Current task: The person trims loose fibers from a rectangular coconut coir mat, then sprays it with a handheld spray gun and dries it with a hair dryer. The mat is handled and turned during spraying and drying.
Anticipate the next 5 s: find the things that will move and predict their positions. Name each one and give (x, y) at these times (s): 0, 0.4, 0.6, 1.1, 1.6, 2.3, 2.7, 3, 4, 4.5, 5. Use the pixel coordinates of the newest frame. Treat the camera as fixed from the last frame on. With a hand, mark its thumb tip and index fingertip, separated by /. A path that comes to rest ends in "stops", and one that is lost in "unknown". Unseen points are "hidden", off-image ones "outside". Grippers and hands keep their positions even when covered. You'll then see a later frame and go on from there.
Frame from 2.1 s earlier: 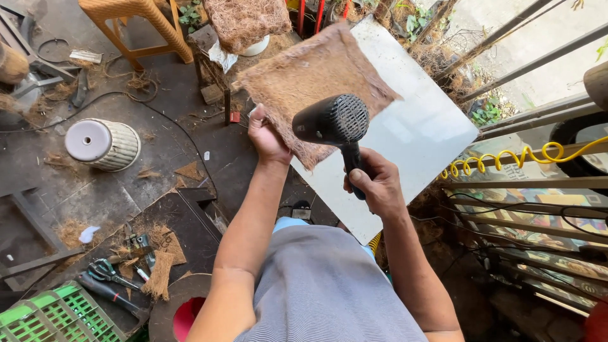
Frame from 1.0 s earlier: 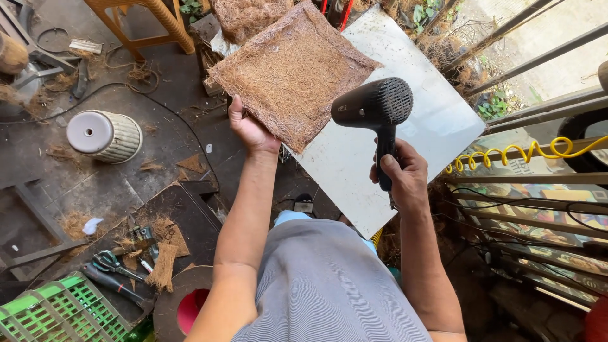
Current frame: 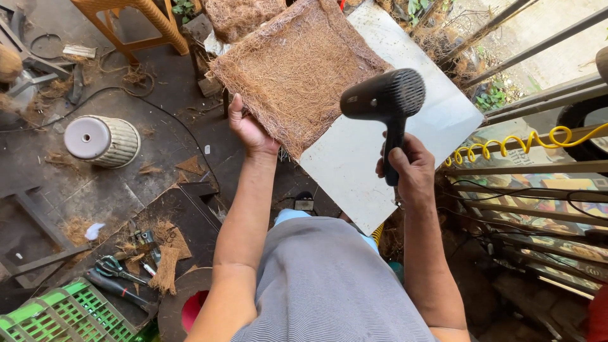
brown rectangular coir mat: (297, 74) (303, 74) (304, 75) (314, 79) (343, 93) (357, 117) (364, 116) (351, 61) (289, 83) (273, 67) (327, 86)
black hair dryer: (387, 102) (363, 119) (394, 99) (452, 87) (468, 75) (478, 58) (396, 76) (359, 79) (336, 110) (386, 101) (363, 108)
left hand: (243, 88)/(247, 77) (249, 89)/(250, 76) (253, 90)/(247, 79) (255, 93)/(253, 79) (278, 103)/(280, 86) (293, 109)/(301, 94) (315, 100)/(330, 93) (295, 70)/(311, 57) (262, 105)/(266, 91) (240, 97)/(243, 78) (276, 111)/(284, 95)
right hand: (393, 150)/(386, 137) (377, 160)/(372, 150) (398, 147)/(396, 133) (447, 131)/(439, 121) (459, 120)/(449, 110) (459, 110)/(452, 100) (391, 124)/(391, 116) (365, 132)/(363, 118) (346, 153)/(343, 144) (385, 143)/(380, 135) (370, 151)/(365, 147)

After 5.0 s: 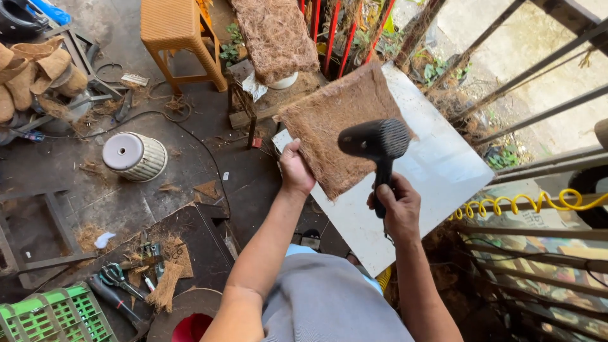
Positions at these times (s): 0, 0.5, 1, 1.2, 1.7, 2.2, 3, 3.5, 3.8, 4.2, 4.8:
brown rectangular coir mat: (347, 126) (341, 121) (360, 151) (370, 147) (367, 152) (368, 129) (348, 119) (350, 122) (369, 133) (400, 159) (410, 182)
black hair dryer: (377, 145) (472, 133) (439, 112) (392, 123) (455, 109) (371, 145) (428, 153) (430, 159) (505, 141) (528, 134) (469, 159)
left hand: (300, 142)/(308, 130) (275, 139)/(280, 120) (306, 146)/(319, 135) (315, 147)/(325, 139) (307, 148)/(315, 143) (322, 139)/(334, 132) (297, 135)/(306, 121) (299, 147)/(304, 130) (315, 159)/(318, 140) (341, 174)/(348, 157) (369, 183)/(375, 166)
right hand: (380, 183)/(376, 180) (460, 168)/(452, 160) (430, 157)/(428, 148) (388, 166)/(389, 157) (440, 153)/(435, 148) (376, 187)/(376, 175) (424, 193)/(422, 183) (438, 200)/(433, 189) (497, 181)/(488, 171) (522, 179)/(510, 165) (476, 206)/(473, 190)

